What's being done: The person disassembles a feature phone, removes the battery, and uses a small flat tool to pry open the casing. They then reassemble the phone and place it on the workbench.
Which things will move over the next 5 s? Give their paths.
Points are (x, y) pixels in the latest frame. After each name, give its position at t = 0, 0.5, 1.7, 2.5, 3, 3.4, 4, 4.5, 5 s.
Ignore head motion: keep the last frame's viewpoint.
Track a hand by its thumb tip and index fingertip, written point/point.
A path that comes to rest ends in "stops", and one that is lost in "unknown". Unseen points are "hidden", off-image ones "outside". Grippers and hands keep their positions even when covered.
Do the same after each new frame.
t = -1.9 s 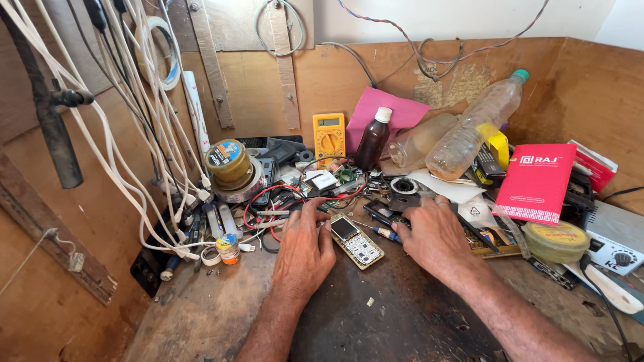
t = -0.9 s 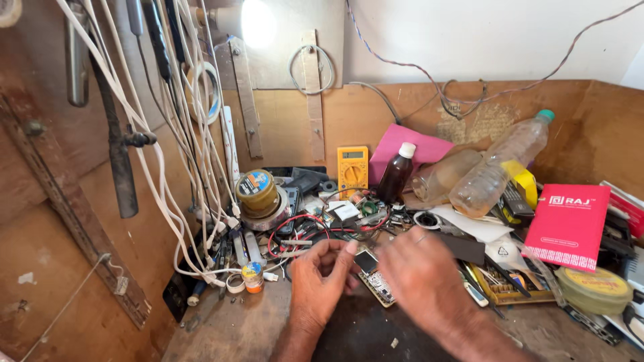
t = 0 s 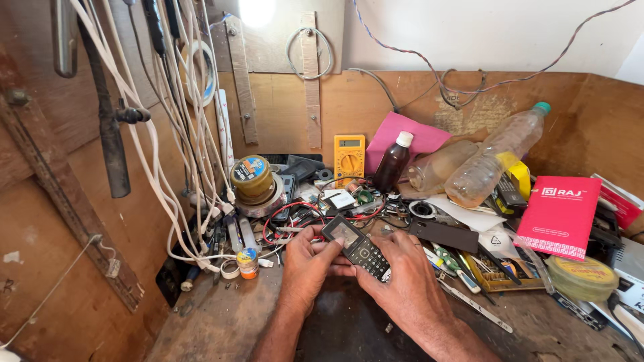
cream feature phone body: (354, 255) (367, 269) (366, 267) (369, 266) (365, 263) (364, 263) (364, 265) (360, 265) (358, 265)
black phone front cover with keypad: (356, 247) (378, 257) (371, 262) (372, 262) (367, 260) (366, 259) (366, 261) (363, 262) (361, 259)
left hand: (340, 238)/(337, 232) (321, 222)/(321, 220) (323, 224)/(323, 223) (340, 235)/(343, 232) (347, 247)/(345, 231) (348, 249)/(345, 232) (349, 250)/(345, 234) (339, 245)/(339, 234) (335, 237)/(337, 233)
right hand: (362, 271)/(371, 241) (378, 277)/(399, 258) (370, 280)/(384, 264) (369, 286)/(386, 260) (366, 286)/(383, 258) (365, 285)/(379, 256) (362, 286)/(375, 257) (360, 291)/(375, 258) (378, 280)/(368, 255)

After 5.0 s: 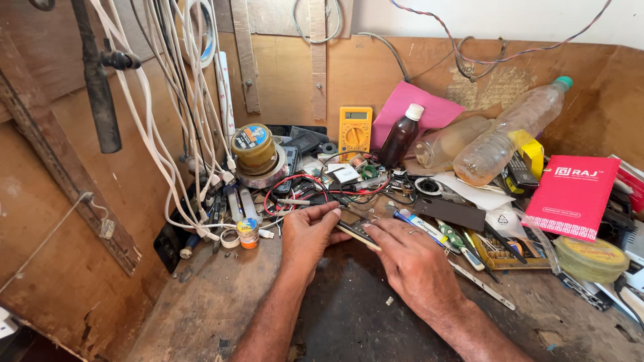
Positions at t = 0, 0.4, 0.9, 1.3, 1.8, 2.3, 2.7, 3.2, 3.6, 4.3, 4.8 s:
cream feature phone body: (360, 237) (380, 222) (377, 226) (380, 227) (377, 223) (380, 223) (375, 224) (371, 227) (383, 229) (382, 219) (386, 220)
black phone front cover with keypad: (363, 230) hidden hidden hidden hidden (379, 216) (377, 217) hidden hidden hidden hidden
left hand: (337, 208)/(339, 204) (359, 220)/(358, 206) (354, 224)/(356, 213) (362, 228)/(364, 215) (358, 228)/(360, 211) (352, 225)/(363, 208) (364, 233)/(371, 208) (358, 235)/(371, 220) (371, 232)/(372, 213) (367, 224)/(366, 207) (367, 231)/(380, 206)
right hand: (381, 251)/(371, 226) (399, 234)/(399, 214) (390, 231)/(392, 217) (399, 230)/(398, 216) (396, 230)/(398, 214) (383, 231)/(401, 214) (385, 234)/(394, 218) (383, 235)/(390, 223) (389, 237)/(398, 223) (395, 229)/(401, 216) (384, 232)/(397, 203)

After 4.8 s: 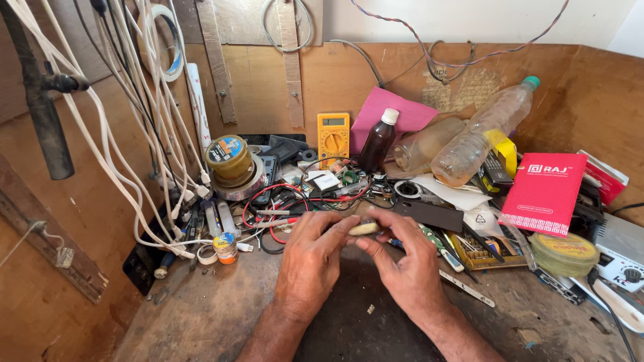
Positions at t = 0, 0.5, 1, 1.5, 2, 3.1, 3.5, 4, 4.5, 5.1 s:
cream feature phone body: (361, 229) (356, 238) (353, 242) (349, 238) (346, 234) (335, 234) (343, 237) (346, 213) stops
black phone front cover with keypad: hidden hidden hidden hidden hidden hidden (342, 228) (343, 214) (344, 223) (340, 221)
left hand: (343, 242)/(353, 216) (340, 243)/(343, 228) (330, 243)/(340, 230) (327, 243)/(342, 228) (332, 236)/(335, 220) (317, 238)/(326, 223) (330, 224)/(332, 222) (341, 207)/(339, 196) (327, 199)/(325, 190) (331, 201)/(326, 198)
right hand: (360, 242)/(371, 212) (360, 248)/(366, 231) (360, 250)/(367, 237) (350, 246)/(357, 234) (350, 243)/(355, 226) (335, 243)/(343, 229) (353, 240)/(352, 221) (366, 219)/(369, 192) (353, 224)/(359, 215) (343, 218)/(351, 214)

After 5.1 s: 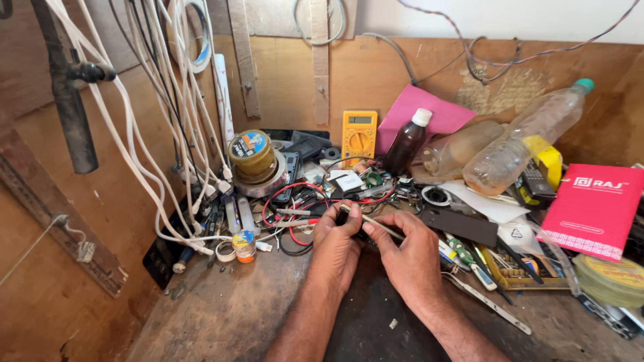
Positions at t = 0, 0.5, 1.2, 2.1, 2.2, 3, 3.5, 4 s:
left hand: (356, 207)/(351, 203) (352, 204)/(347, 204) (338, 202)/(339, 197) (362, 226)/(359, 218) (359, 227)/(356, 219) (343, 211)/(352, 203) (340, 211)/(343, 200) (347, 206)/(343, 196)
right hand: (369, 226)/(377, 223) (366, 219)/(375, 222) (366, 232)/(374, 222) (376, 231)/(380, 220) (372, 230)/(374, 222) (389, 215)/(385, 215) (375, 221)/(377, 213) (358, 237)/(365, 220)

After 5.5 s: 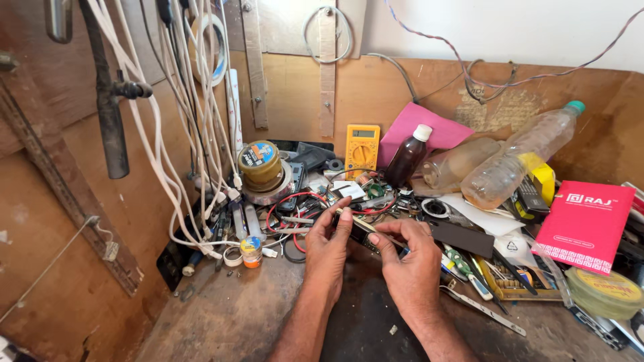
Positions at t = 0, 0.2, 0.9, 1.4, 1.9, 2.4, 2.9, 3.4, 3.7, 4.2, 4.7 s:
flat blue and white pry tool: hidden hidden (430, 247) (430, 247) (426, 246) (435, 220) (402, 246) (396, 245) (394, 242) (391, 237) (392, 244)
left hand: (347, 212)/(350, 202) (347, 215)/(350, 207) (367, 225)/(353, 202) (360, 218)/(347, 207) (370, 220)/(356, 203) stops
right hand: (374, 237)/(381, 228) (368, 242)/(375, 226) (377, 244)/(379, 232) (435, 247)/(433, 237) (422, 250)/(437, 248) (425, 220)/(431, 214) (387, 245)/(388, 227) (386, 247)/(386, 231) (386, 244)/(386, 229) (384, 243)/(381, 228) (385, 242)/(384, 239)

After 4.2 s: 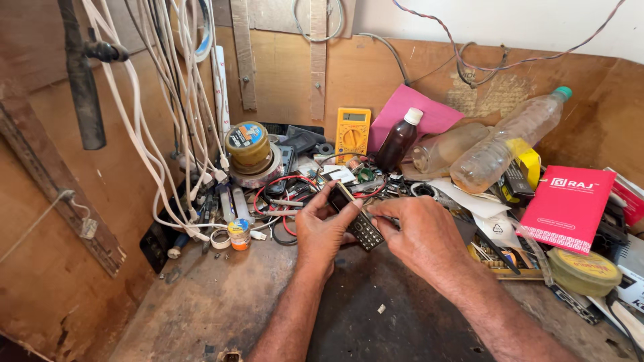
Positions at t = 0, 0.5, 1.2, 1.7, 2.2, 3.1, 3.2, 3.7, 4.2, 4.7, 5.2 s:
black phone front cover with keypad: (354, 217) (356, 217) (356, 215) (354, 214) (351, 210) stops
flat blue and white pry tool: (382, 216) (383, 223) (389, 226) (402, 238) (376, 243) stops
left hand: (358, 203)/(342, 180) (358, 205)/(344, 180) (371, 216)/(339, 182) (371, 224)/(339, 180) (369, 217)/(332, 178) (367, 212)/(324, 175) stops
right hand: (375, 223)/(372, 209) (376, 223)/(375, 221) (382, 224)/(385, 214) (394, 234)/(397, 222) (445, 273)/(458, 269) (373, 210)/(373, 203) (373, 214)/(375, 207) (368, 213)/(370, 204) stops

